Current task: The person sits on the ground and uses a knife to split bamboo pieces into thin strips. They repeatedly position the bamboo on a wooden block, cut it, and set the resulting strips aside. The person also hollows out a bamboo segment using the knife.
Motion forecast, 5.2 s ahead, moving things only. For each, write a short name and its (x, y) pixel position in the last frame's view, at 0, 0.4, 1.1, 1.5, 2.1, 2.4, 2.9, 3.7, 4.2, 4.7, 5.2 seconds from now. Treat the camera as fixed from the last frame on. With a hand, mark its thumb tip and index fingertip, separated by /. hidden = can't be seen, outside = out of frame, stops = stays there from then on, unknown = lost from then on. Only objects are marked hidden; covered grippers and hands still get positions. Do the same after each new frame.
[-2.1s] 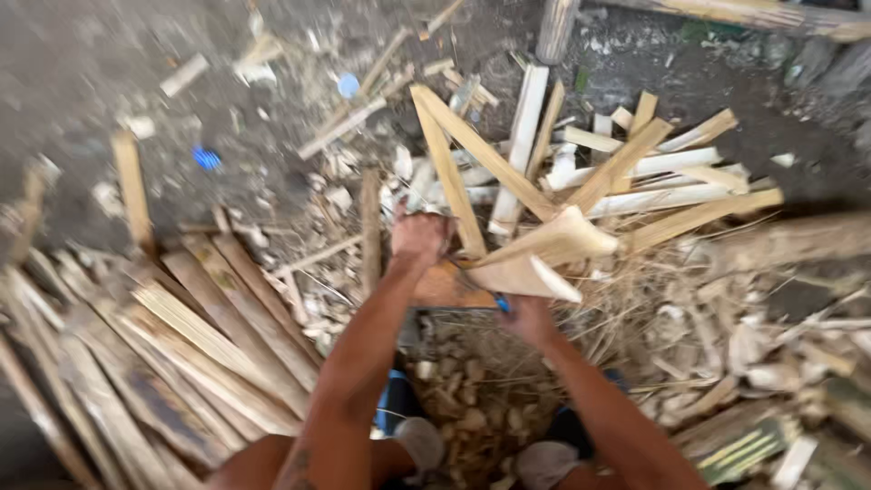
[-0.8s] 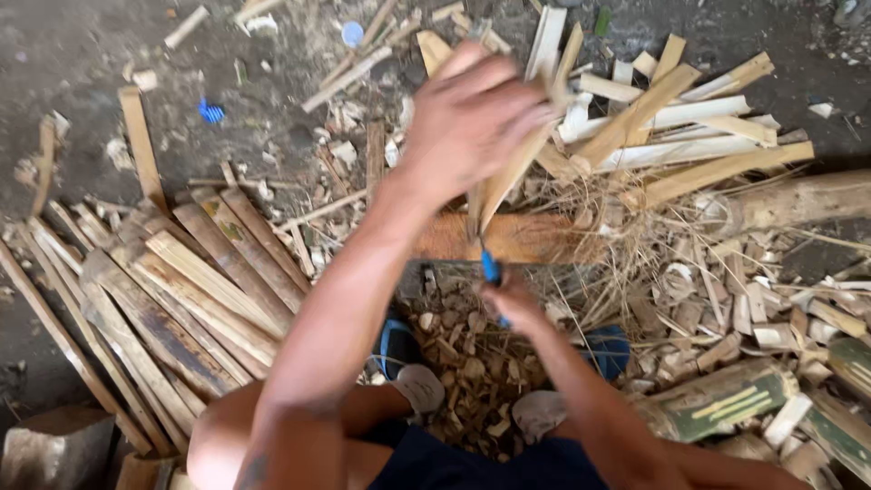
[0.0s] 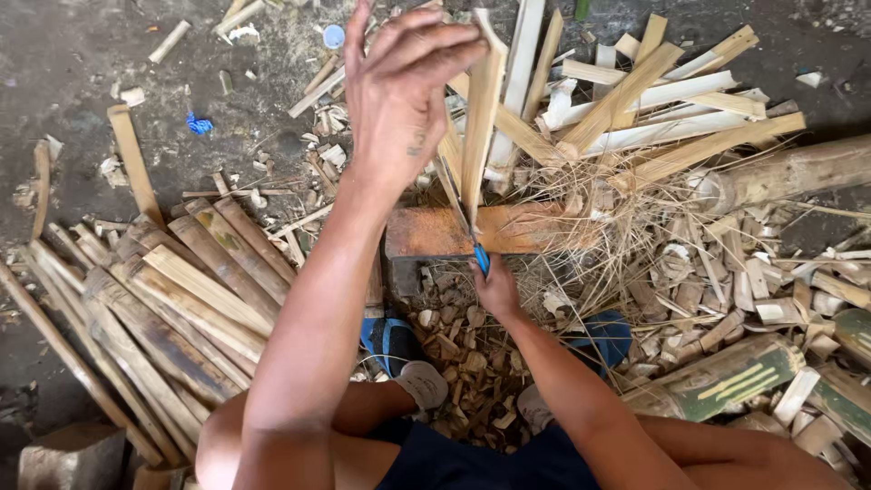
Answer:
machete with blue handle: (472, 238) (472, 229) (519, 111) (531, 107) (565, 136) (480, 175) (482, 235) (497, 213) (488, 230) (491, 255) (493, 249)
wide bamboo slat: (446, 170) (466, 175) (515, 222) (452, 256) (472, 179) (469, 183) (459, 173) (476, 166) (442, 138) (455, 161) (470, 153)
pale bamboo strip: (482, 116) (518, 151) (638, 128) (612, 153) (633, 154) (608, 133) (617, 137) (618, 120) (609, 120) (605, 135) (597, 121)
left hand: (435, 54)/(481, 54) (528, 103)/(549, 101) (525, 184)/(565, 170) (416, 237)/(427, 250) (458, 86)/(496, 68) (442, 104)/(442, 58) (443, 80)/(382, 23) (488, 78)/(455, 36) (489, 67)/(458, 23) (487, 66)/(456, 16) (486, 87)/(456, 39)
right hand: (473, 265)/(484, 254) (473, 265)/(478, 256) (569, 204)/(577, 192) (570, 200)/(578, 180) (555, 212)/(567, 197) (504, 251)/(507, 240) (491, 256)/(503, 244) (510, 241)/(512, 238) (492, 267)/(503, 268) (490, 271)/(504, 249) (508, 247)/(515, 238)

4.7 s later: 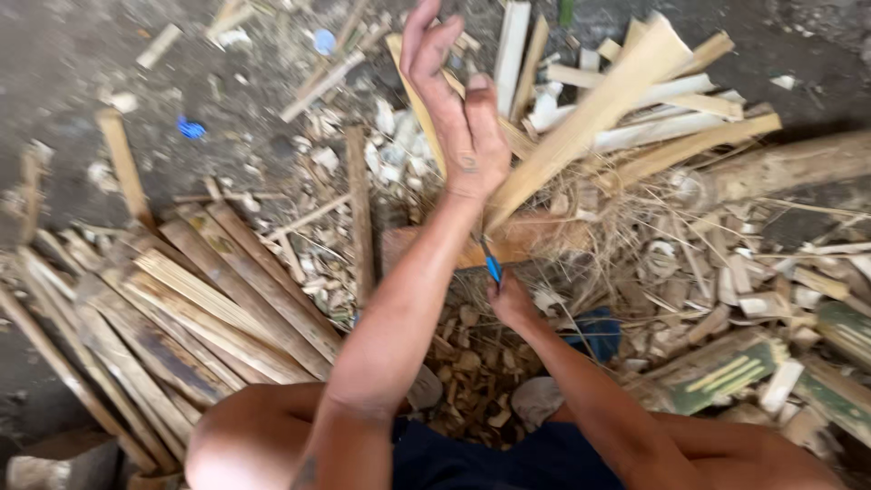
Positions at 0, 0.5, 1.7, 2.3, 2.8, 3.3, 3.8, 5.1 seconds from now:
machete with blue handle: (485, 248) (486, 242) (468, 215) (413, 162) (413, 161) (435, 212) (498, 234) (430, 147)
wide bamboo slat: (442, 150) (456, 141) (406, 192) (415, 199) (410, 191) (400, 188) (402, 203) (427, 165)
pale bamboo strip: (585, 122) (574, 109) (609, 102) stops
left hand: (471, 57)/(440, 10) (470, 77)/(439, 31) (370, 145)/(358, 132) (420, 165)/(398, 157) (389, 139)/(381, 142) (356, 129)/(353, 131) (330, 175)/(331, 153) (406, 119)/(392, 125)
right hand: (483, 263)/(497, 242) (500, 239)/(507, 230) (483, 270)/(491, 259) (482, 286)/(466, 286) (468, 267)/(463, 268) (461, 256)/(455, 251) (518, 263)/(528, 258) (465, 246)/(457, 255)

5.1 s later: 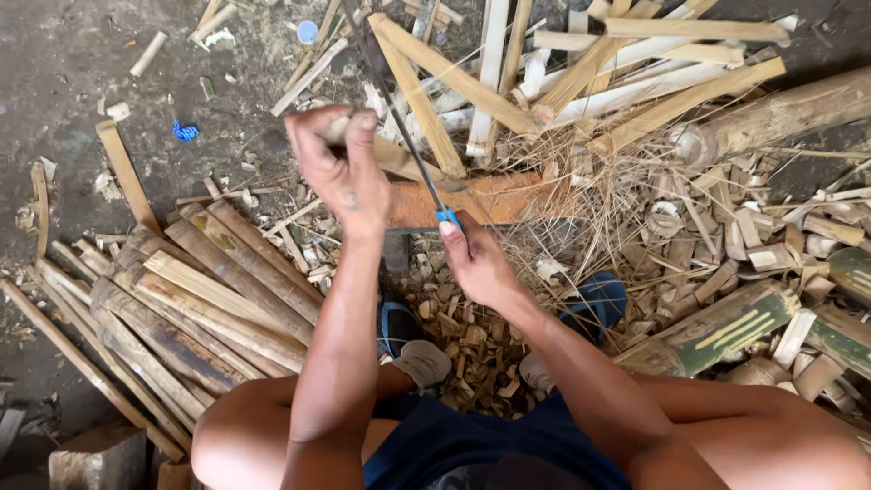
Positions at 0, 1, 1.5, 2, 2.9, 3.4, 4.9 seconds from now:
machete with blue handle: (408, 143) (533, 246) (551, 250) (459, 240) (452, 174) (453, 169) (429, 221)
wide bamboo slat: (395, 159) (391, 139) (427, 151) (382, 191) (370, 143) (379, 138) (159, 356)
brown bamboo slat: (365, 309) (365, 309) (365, 309) (365, 309) (365, 309) (365, 309) (312, 199)
left hand: (369, 116)/(356, 124) (361, 143)/(367, 133) (452, 160)/(450, 158) (323, 173)/(318, 151) (386, 120)/(304, 68) (367, 96)/(271, 88) (364, 196)/(331, 193)
right hand: (450, 236)/(446, 247) (534, 275)/(529, 295) (550, 267)/(549, 288) (466, 261)/(463, 270) (490, 251)/(483, 250) (481, 235)/(479, 253) (460, 275)/(468, 295)

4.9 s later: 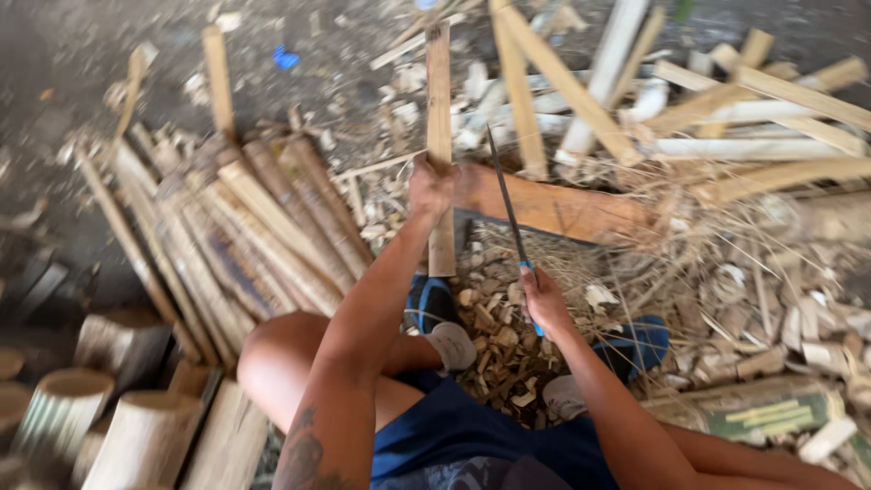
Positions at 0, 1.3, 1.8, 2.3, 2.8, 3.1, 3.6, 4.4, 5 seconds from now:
machete with blue handle: (510, 211) (438, 196) (527, 196) (697, 181) (693, 155) (690, 156) (682, 130) (670, 94) (602, 154)
brown bamboo slat: (440, 150) (438, 172) (431, 79) (615, 137) (631, 200) (638, 204) (646, 210) (649, 195) (600, 150)
left hand: (459, 169)/(427, 157) (429, 237)/(420, 236) (455, 104)/(439, 91) (620, 150)/(612, 74) (631, 232)/(647, 160) (633, 239)/(654, 171) (631, 233)/(652, 175) (615, 191)/(563, 119) (593, 84)/(566, 90)
right hand: (525, 271)/(525, 292) (456, 258)/(462, 263) (525, 273)/(529, 282) (660, 297)/(673, 266) (678, 281)/(696, 223) (676, 287)/(691, 233) (699, 287)/(718, 275) (720, 244)/(720, 226) (634, 247)/(639, 220)

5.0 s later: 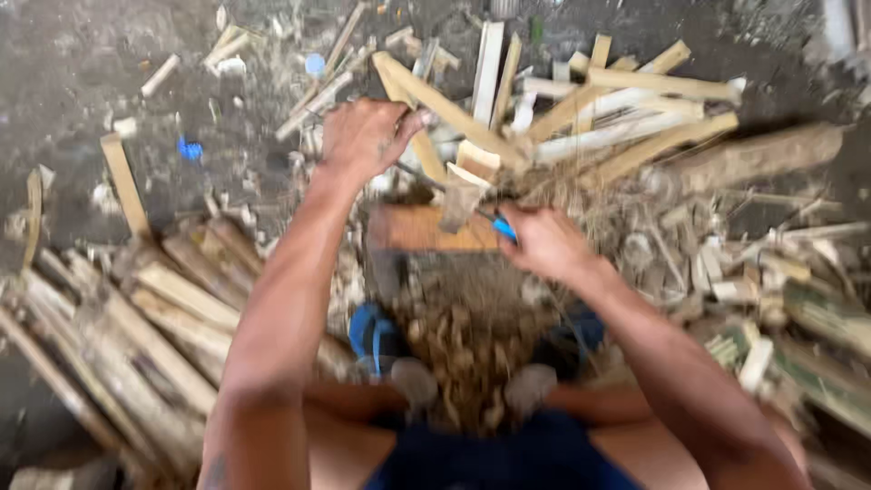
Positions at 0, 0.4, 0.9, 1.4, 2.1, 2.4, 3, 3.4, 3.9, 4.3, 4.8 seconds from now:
machete with blue handle: (463, 204) (450, 235) (477, 233) (485, 206) (447, 243) (454, 270) (465, 270) (473, 262) (421, 212) (455, 252) (463, 273)
brown bamboo slat: (460, 201) (439, 207) (463, 220) (455, 224) (401, 206) (430, 227) (427, 217) (411, 212) (428, 230) (424, 228) (405, 228)
pale bamboo strip: (476, 161) (457, 169) (523, 153) (509, 129) (478, 204) (458, 174) (508, 159) (542, 155) stops
left hand: (428, 154)/(414, 162) (400, 132)/(410, 132) (522, 128)/(524, 112) (496, 154)/(512, 144) (386, 166)/(407, 157) (445, 145)/(471, 141) (452, 156)/(479, 146) (386, 167)/(374, 157) (422, 209)/(405, 206) (400, 183)/(388, 183) (359, 177)/(353, 172)
right hand: (513, 274)/(510, 250) (476, 263)/(478, 257) (487, 275)/(486, 267) (485, 247)/(489, 234) (435, 309)/(442, 307) (457, 291)/(463, 287) (472, 304)/(474, 308) (490, 311)/(496, 324) (484, 319)/(476, 329) (486, 307)/(492, 305) (478, 314)/(476, 319)

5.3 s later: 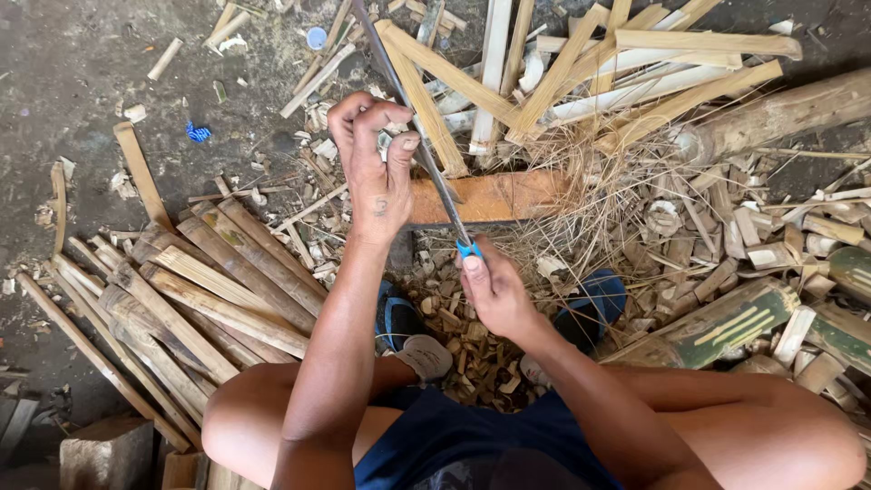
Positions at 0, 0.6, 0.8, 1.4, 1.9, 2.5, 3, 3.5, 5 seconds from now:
machete with blue handle: (422, 147) (424, 153) (434, 200) (525, 221) (508, 193) (485, 206) (492, 217) (456, 177) (340, 271)
brown bamboo slat: (408, 147) (415, 155) (406, 154) (365, 102) (413, 128) (388, 170) (408, 166) (402, 136) (179, 264)
left hand: (414, 132)/(403, 112) (390, 117)/(379, 112) (366, 112)/(356, 111) (411, 151)/(372, 133) (445, 141)/(442, 138) (334, 131)/(349, 134) (376, 117)/(397, 130) (412, 107)/(381, 90) (242, 301)/(216, 310)
right hand: (475, 265)/(464, 273) (458, 237)/(449, 248) (452, 242)/(449, 246) (529, 244)/(528, 245) (519, 248)/(514, 269) (487, 235)/(482, 258) (501, 250)/(504, 273) (478, 236)/(472, 251) (366, 293)/(376, 309)

